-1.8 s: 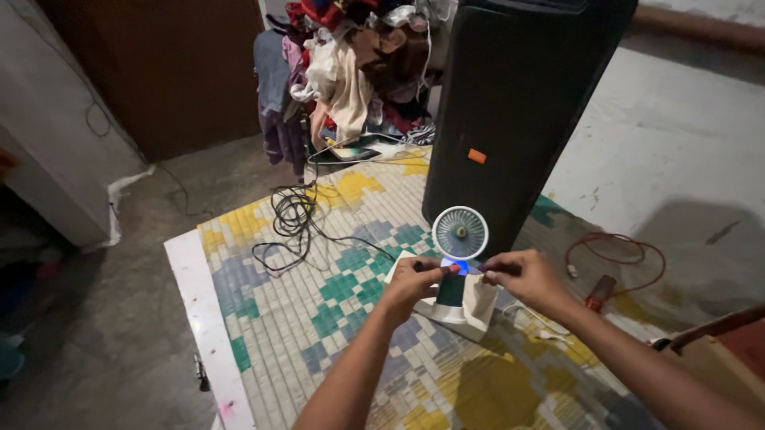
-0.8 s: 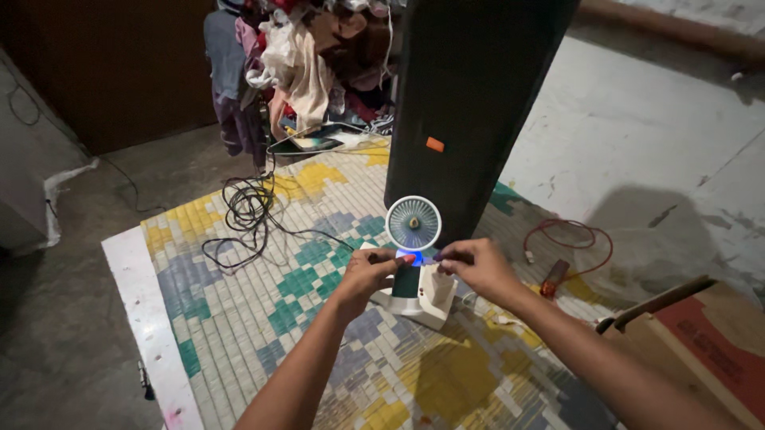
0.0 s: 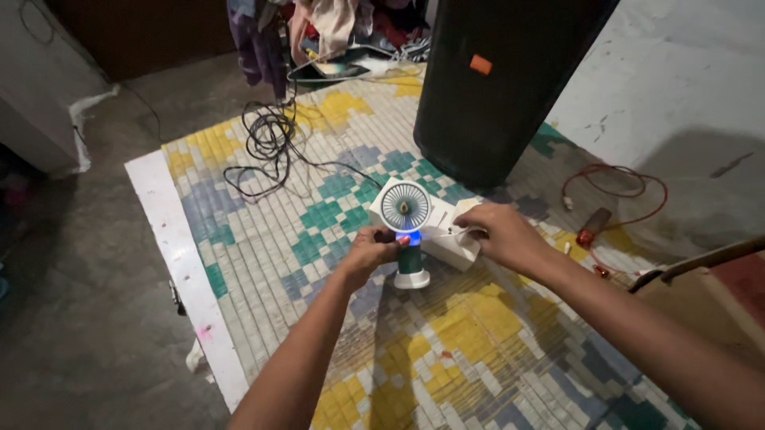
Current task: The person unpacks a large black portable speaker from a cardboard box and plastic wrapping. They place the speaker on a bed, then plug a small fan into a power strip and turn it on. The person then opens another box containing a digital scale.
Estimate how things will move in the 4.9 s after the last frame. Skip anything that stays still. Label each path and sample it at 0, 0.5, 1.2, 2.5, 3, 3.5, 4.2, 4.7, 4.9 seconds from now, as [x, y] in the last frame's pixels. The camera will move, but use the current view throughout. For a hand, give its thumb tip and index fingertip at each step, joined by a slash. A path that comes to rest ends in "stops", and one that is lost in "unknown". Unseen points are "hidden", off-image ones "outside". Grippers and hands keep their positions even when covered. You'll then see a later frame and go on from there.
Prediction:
white charging cable: [478, 233] [480, 219] [476, 213] [483, 211] stops
left hand: [406, 241]/[407, 238] [405, 241]/[404, 242] [396, 241]/[397, 242] [402, 248]/[401, 247] [406, 256]/[409, 243] stops
right hand: [474, 234]/[458, 219] [478, 229]/[471, 203] stops

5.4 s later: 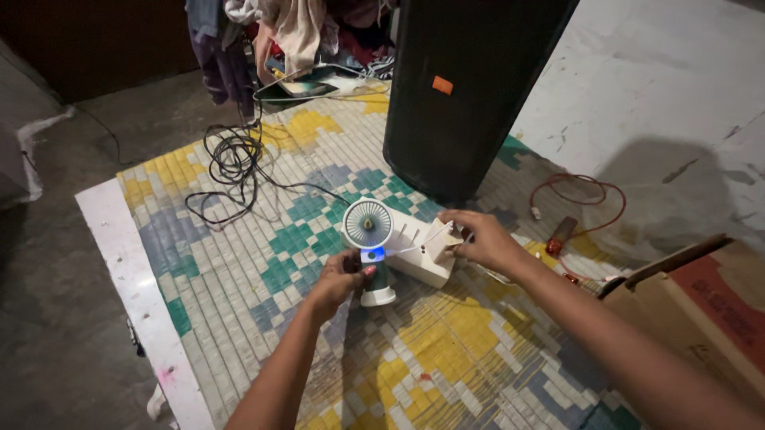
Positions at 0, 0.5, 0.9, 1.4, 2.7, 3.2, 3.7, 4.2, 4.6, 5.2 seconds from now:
small white and green fan: [372, 250] [373, 250] [375, 250] [376, 251] [374, 254] [376, 256] [380, 265] [409, 274] [460, 288] [428, 281]
left hand: [374, 270]/[374, 260] [371, 274]/[373, 257] [376, 271]/[374, 257] [377, 272]/[377, 258] [375, 274]/[376, 259] [377, 276]/[377, 261] [375, 287]/[376, 274] [403, 300]/[404, 279] [441, 314]/[443, 295] [418, 297]/[420, 271]
right hand: [449, 253]/[440, 218] [449, 256]/[439, 219] [449, 256]/[440, 218] [447, 255]/[439, 218] [448, 256]/[440, 218] [447, 254]/[438, 221] [430, 212]/[423, 198] [418, 241]/[421, 221] [486, 237]/[491, 224] [540, 250]/[542, 247]

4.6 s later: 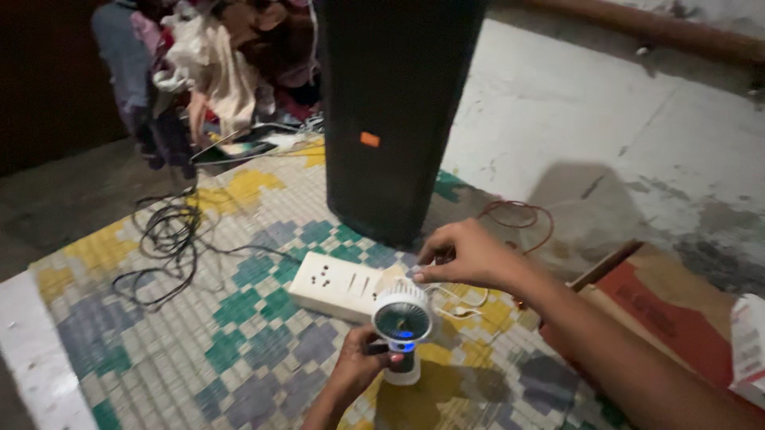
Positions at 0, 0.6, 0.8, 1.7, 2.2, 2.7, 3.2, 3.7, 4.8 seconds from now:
small white and green fan: [402, 334] [383, 326] [370, 334] [379, 316] [379, 316] hidden hidden hidden hidden
small white and pink product box: [749, 349] [749, 349] [749, 349] [749, 349] [729, 343] outside [635, 364] hidden outside
small white and pink product box: hidden hidden hidden hidden outside outside outside outside [646, 294]
left hand: [398, 360]/[398, 339] [378, 343]/[377, 316] [367, 344]/[365, 317] [364, 256]/[371, 214] [579, 275]/[624, 239] [600, 319]/[638, 294] [575, 310]/[632, 303] [667, 402]/[715, 401] [639, 294]/[617, 274]
right hand: [420, 278]/[425, 264] [483, 279]/[485, 275] [452, 303]/[454, 299] [441, 256]/[442, 223] [692, 339]/outside outside [627, 415]/[642, 347] outside outside

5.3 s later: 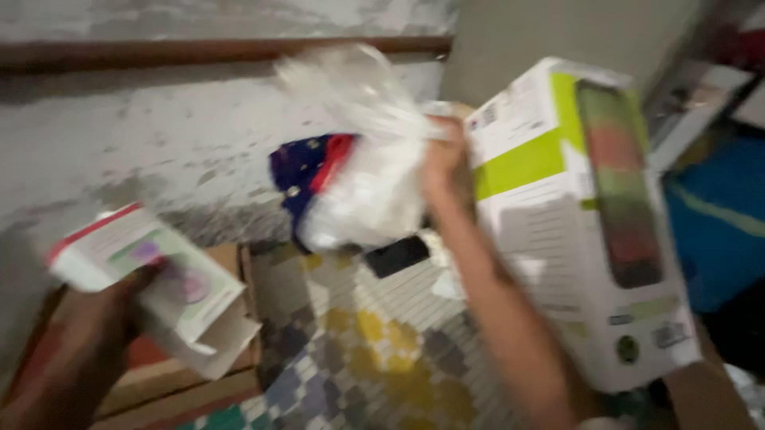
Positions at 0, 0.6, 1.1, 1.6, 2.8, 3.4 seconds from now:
small white and pink product box: [155, 284] [5, 319] outside outside stops
clear plastic bag: [365, 155] [253, 237] stops
brown and red cardboard scale box: [155, 358] [155, 358] [155, 358] [167, 351] [162, 319] [194, 307]
left hand: [161, 266]/[156, 264] [12, 290]/outside outside outside [18, 326]/outside [114, 427]/[114, 417]
right hand: [416, 159]/[425, 135] [68, 285]/[105, 262] outside/[1, 320] [103, 376]/[116, 367] [220, 189]/[243, 157] [193, 219]/[230, 169]

